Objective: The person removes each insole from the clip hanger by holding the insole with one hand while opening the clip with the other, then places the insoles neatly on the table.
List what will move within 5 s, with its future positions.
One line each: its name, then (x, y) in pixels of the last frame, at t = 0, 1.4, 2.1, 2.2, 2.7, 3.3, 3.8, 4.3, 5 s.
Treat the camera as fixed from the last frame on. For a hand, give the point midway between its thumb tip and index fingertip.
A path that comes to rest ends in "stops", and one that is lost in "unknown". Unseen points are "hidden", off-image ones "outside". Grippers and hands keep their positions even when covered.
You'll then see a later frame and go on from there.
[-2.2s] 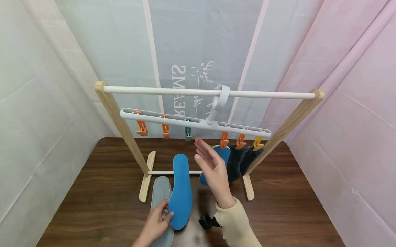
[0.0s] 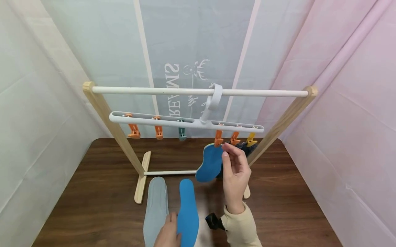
blue insole: (188, 213) (190, 221) stops
blue insole: (210, 163) (210, 163) (211, 170) (211, 172) (210, 177) (210, 179) (209, 183) (211, 190) (198, 195)
left hand: (182, 227) (202, 177) (204, 182) (204, 184) (203, 188) (202, 191) (202, 194) (201, 205) (192, 212)
right hand: (228, 151) (228, 146) (224, 146) (223, 145) (220, 141) (218, 140) (218, 140) (219, 137) (220, 136)

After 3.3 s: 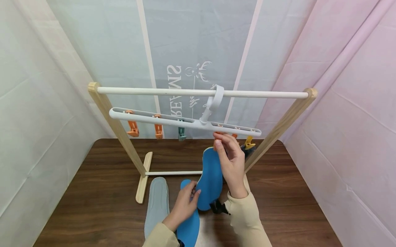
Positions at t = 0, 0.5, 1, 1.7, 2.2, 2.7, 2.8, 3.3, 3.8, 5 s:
blue insole: (211, 178) (210, 182) (212, 190) (198, 194) (190, 203) (190, 209) (190, 210) (188, 210) (189, 211) (195, 210)
left hand: (203, 191) (202, 194) (202, 205) (193, 211) (188, 220) (187, 228) (187, 228) (186, 225) (184, 223) (192, 220)
right hand: (219, 140) (219, 140) (220, 137) (221, 137) (226, 135) (228, 135) (228, 135) (227, 136) (228, 137) (229, 148)

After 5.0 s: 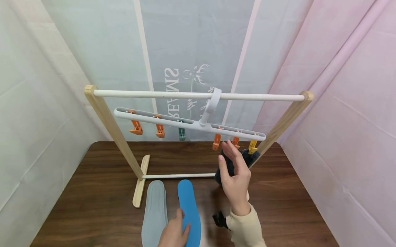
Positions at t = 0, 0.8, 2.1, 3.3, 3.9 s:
dark fleece insole: (226, 167) (226, 167) (228, 163) (225, 174) (224, 182)
left hand: (190, 223) (200, 200) (222, 169) (220, 181) (219, 187)
right hand: (227, 150) (242, 154) (244, 149) (240, 151) (238, 151)

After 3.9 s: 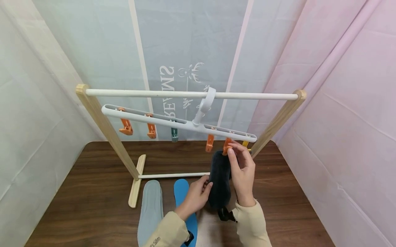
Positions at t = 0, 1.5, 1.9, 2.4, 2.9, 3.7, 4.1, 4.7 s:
dark fleece insole: (220, 180) (215, 191) (212, 198) (210, 205) (211, 209) (211, 214) stops
left hand: (216, 185) (211, 195) (209, 203) (209, 210) (209, 214) (210, 216) (210, 213) (208, 211)
right hand: (233, 149) (235, 150) (234, 152) (233, 153) (236, 153) (236, 156) (233, 158) (233, 162)

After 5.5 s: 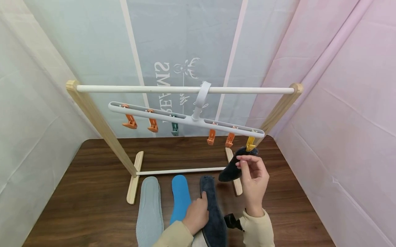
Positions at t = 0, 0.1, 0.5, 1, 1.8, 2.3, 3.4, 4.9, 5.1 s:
dark fleece insole: (213, 211) (213, 212) (214, 220) stops
dark fleece insole: (234, 167) (234, 167) (234, 167) (240, 166) (245, 165) (243, 172) (237, 179) (220, 187) (217, 189)
left hand: (210, 203) (211, 200) (219, 185) (228, 176) (235, 172) (234, 179) (233, 187) (219, 201) (217, 204)
right hand: (247, 159) (251, 160) (262, 159) (266, 158) (266, 154) (259, 149) (253, 148) (257, 144) (258, 143)

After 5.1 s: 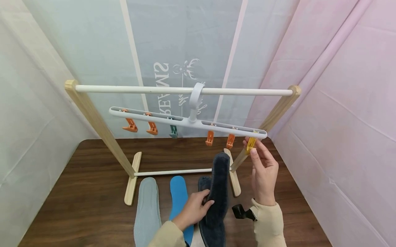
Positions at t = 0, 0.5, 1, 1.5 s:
dark fleece insole: (218, 190) (214, 196) (213, 204) hidden
right hand: (257, 144) (264, 141) (268, 141) unknown

